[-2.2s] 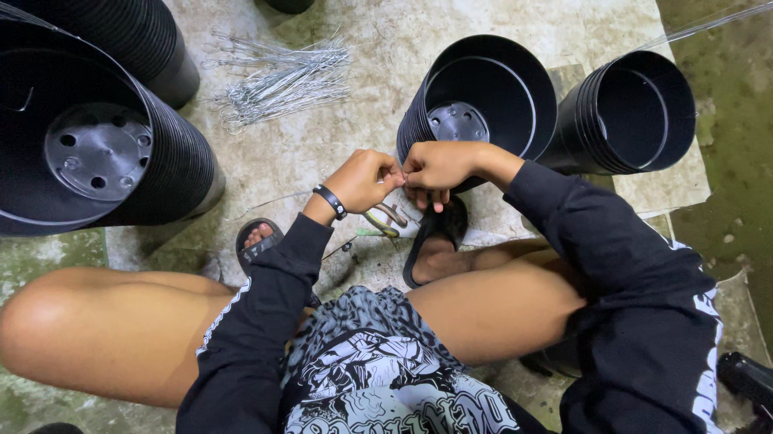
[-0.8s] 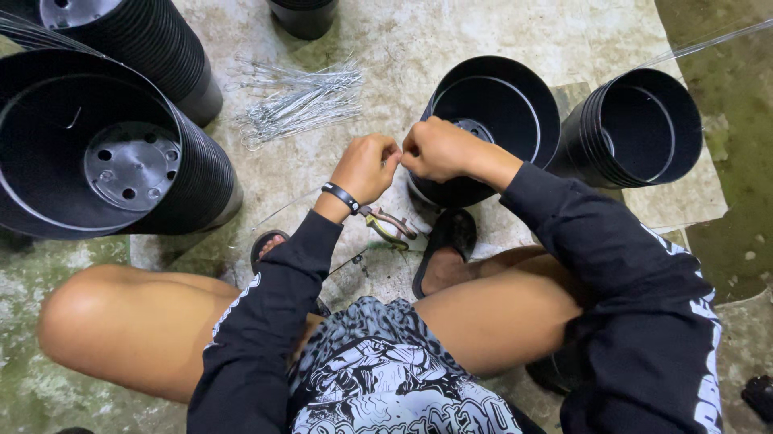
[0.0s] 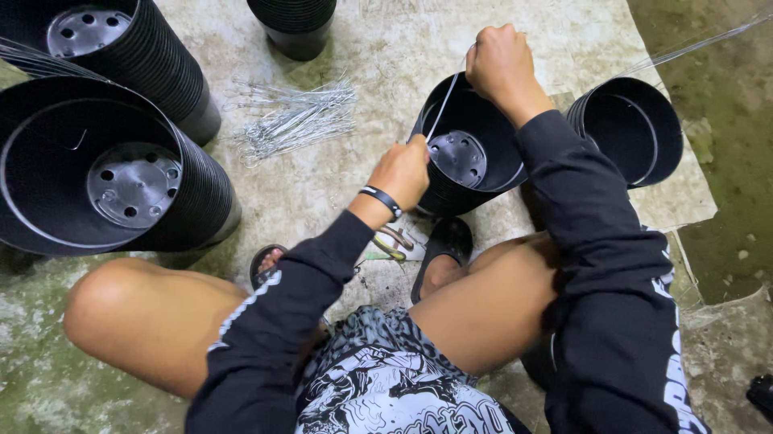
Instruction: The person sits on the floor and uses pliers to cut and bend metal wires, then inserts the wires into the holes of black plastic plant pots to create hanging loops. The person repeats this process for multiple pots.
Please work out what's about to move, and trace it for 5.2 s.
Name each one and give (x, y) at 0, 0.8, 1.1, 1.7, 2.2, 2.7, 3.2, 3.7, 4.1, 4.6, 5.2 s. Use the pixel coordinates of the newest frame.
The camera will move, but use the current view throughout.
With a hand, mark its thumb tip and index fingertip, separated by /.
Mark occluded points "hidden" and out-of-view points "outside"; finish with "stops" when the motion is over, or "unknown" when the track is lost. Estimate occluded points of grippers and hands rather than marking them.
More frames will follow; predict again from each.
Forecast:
three-strand wire hanger with hook: (444, 104) (446, 99) (410, 90) (337, 112) (364, 162) (374, 167) (374, 165) (368, 162) (371, 161) (372, 168) (367, 169)
left hand: (420, 155)/(420, 153) (410, 152)/(408, 149) (358, 126)/(357, 123) (297, 89)/(292, 71) (348, 141)/(353, 127) (364, 161)/(366, 140) (368, 165)/(372, 143) (362, 163)/(370, 142) (368, 165)/(370, 158) (372, 173)/(373, 172) (370, 172)/(374, 165)
right hand: (476, 46)/(486, 53) (485, 51)/(495, 58) (487, 53)/(503, 58) (410, 186)/(424, 187) (382, 193)/(380, 182) (380, 183)/(384, 186) (378, 182)/(382, 186) (383, 179)/(387, 181) (382, 179)/(385, 181) (390, 192)/(384, 199) (387, 192)/(385, 192)

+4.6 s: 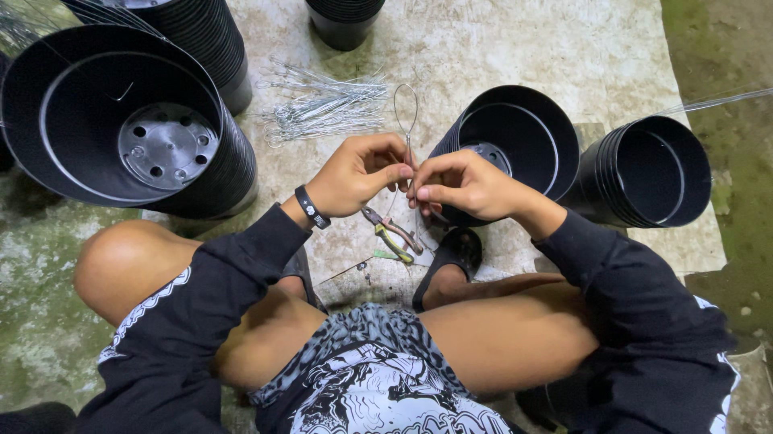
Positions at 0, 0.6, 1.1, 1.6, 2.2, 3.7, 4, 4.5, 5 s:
three-strand wire hanger with hook: (408, 166) (402, 166) (400, 166) (400, 163) (390, 143) (401, 145) (394, 157) (410, 176) (410, 164)
left hand: (408, 171)/(408, 170) (405, 170)/(409, 164) (406, 174)/(409, 159) (400, 174)/(407, 156) (383, 133)/(381, 128) (392, 153)/(402, 140) (400, 146)/(403, 149) (411, 180)/(413, 178) (414, 169)/(413, 162)
right hand: (421, 193)/(414, 199) (418, 193)/(414, 192) (415, 184)/(413, 183) (422, 180)/(422, 180) (419, 212)/(424, 204) (429, 182)/(432, 184) (417, 187)/(419, 180) (417, 170)/(416, 170) (417, 156)/(419, 155)

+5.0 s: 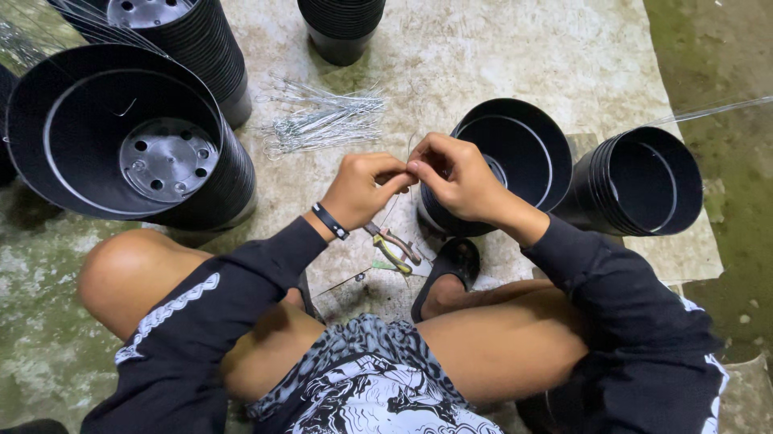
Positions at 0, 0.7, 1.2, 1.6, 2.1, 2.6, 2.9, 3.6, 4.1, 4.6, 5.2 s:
three-strand wire hanger with hook: (406, 175) (328, 127) (322, 118) (321, 125) (335, 132) (408, 162) (408, 170) (411, 179) (490, 148) (530, 137) (529, 143)
left hand: (410, 179)/(409, 172) (293, 67)/(303, 71) (284, 58)/(295, 64) (286, 60)/(287, 76) (303, 62)/(308, 67) (408, 156)/(419, 131) (410, 171)/(413, 140) (412, 185)/(411, 160) (372, 144)/(380, 163) (370, 158)/(359, 189) (379, 163)/(365, 174)
right hand: (413, 166)/(415, 165) (424, 223)/(417, 225) (433, 225)/(433, 232) (434, 197)/(438, 193) (429, 204)/(430, 199) (415, 161)/(410, 147) (416, 161)/(414, 160) (417, 179)/(414, 179) (514, 125)/(514, 132) (593, 96)/(589, 114) (600, 105)/(593, 121)

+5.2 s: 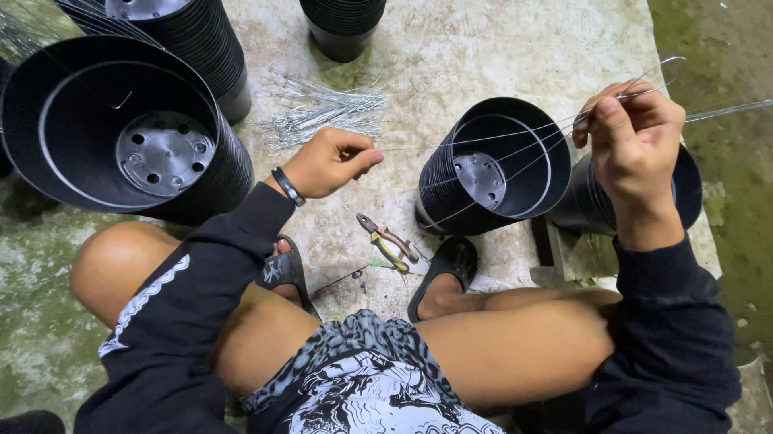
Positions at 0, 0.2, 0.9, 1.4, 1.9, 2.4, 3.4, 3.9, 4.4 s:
three-strand wire hanger with hook: (531, 137) (528, 138) (483, 80) (492, 50) (478, 42) (569, 56) outside outside outside
black plastic plant pot: (505, 160) (505, 160) (505, 160) (505, 160) (505, 160) (507, 162) (470, 136) (381, 191) (372, 181)
left hand: (380, 158)/(366, 169) (382, 160)/(364, 160) (390, 143)/(384, 157) (384, 140)/(381, 155) (381, 132)/(382, 146) (466, 204)/(476, 183) (370, 194)/(396, 196) (274, 248)/(293, 241) (341, 131)/(351, 95)
right hand: (604, 99)/(596, 116) (605, 95)/(599, 112) (545, 148)/(528, 104) (449, 169)/(446, 155) (480, 174)/(477, 176) (558, 120)/(553, 122) (607, 73)/(603, 73) (508, 97)/(509, 97) (473, 135)/(475, 137)

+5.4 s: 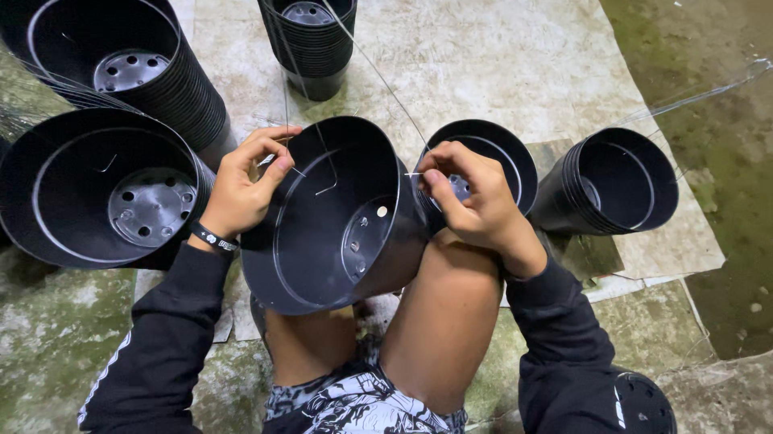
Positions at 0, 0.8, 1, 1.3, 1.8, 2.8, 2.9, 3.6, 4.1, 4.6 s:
three-strand wire hanger with hook: (332, 42) (291, 46) (266, 56) (298, 42) (332, 25) (327, 21) (335, 21) (380, 26) (392, 38) (388, 39)
black plastic plant pot: (336, 217) (331, 219) (328, 223) (324, 223) (322, 221) (324, 216) (324, 218) (337, 212) (348, 206) (347, 202)
left hand: (288, 162)/(288, 162) (279, 164)/(277, 166) (271, 163)/(271, 163) (265, 163)/(262, 164) (255, 173)/(253, 162) (248, 178)/(245, 172) (256, 178)/(252, 172) (286, 177)/(283, 175) (308, 175)/(306, 174) (311, 168)/(308, 168)
right hand: (430, 174)/(426, 166) (417, 167)/(413, 162) (421, 168)/(414, 161) (422, 158)/(417, 154) (412, 144)/(408, 145) (399, 134)/(394, 123) (400, 140)/(395, 122) (385, 145)/(401, 132) (383, 141)/(395, 134) (374, 138)/(392, 136)

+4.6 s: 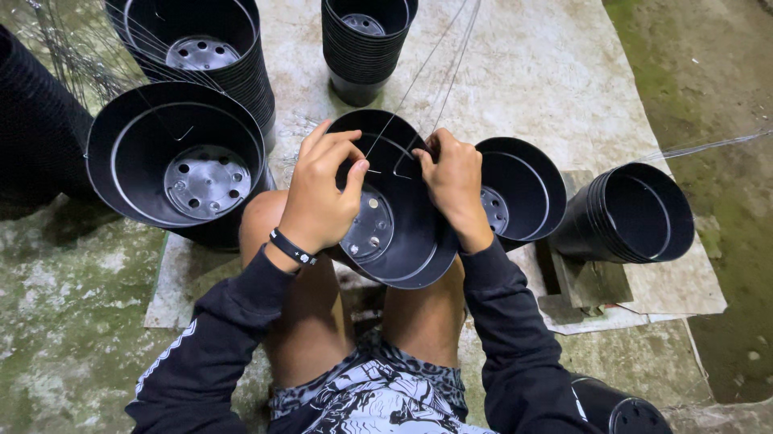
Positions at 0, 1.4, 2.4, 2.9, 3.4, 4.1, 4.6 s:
three-strand wire hanger with hook: (447, 60) (442, 55) (395, 48) (395, 54) (395, 55) (359, 56) (340, 62)
left hand: (363, 164)/(360, 164) (333, 153)/(330, 151) (337, 154)/(337, 157) (355, 156)/(354, 158) (353, 153)/(352, 156) (349, 185)/(353, 160) (361, 213)/(353, 193)
right hand: (414, 148)/(431, 148) (427, 152)/(453, 142) (403, 216)/(404, 195) (419, 216)/(421, 198) (416, 216)/(417, 198) (416, 227)/(415, 211) (419, 220)/(415, 203)

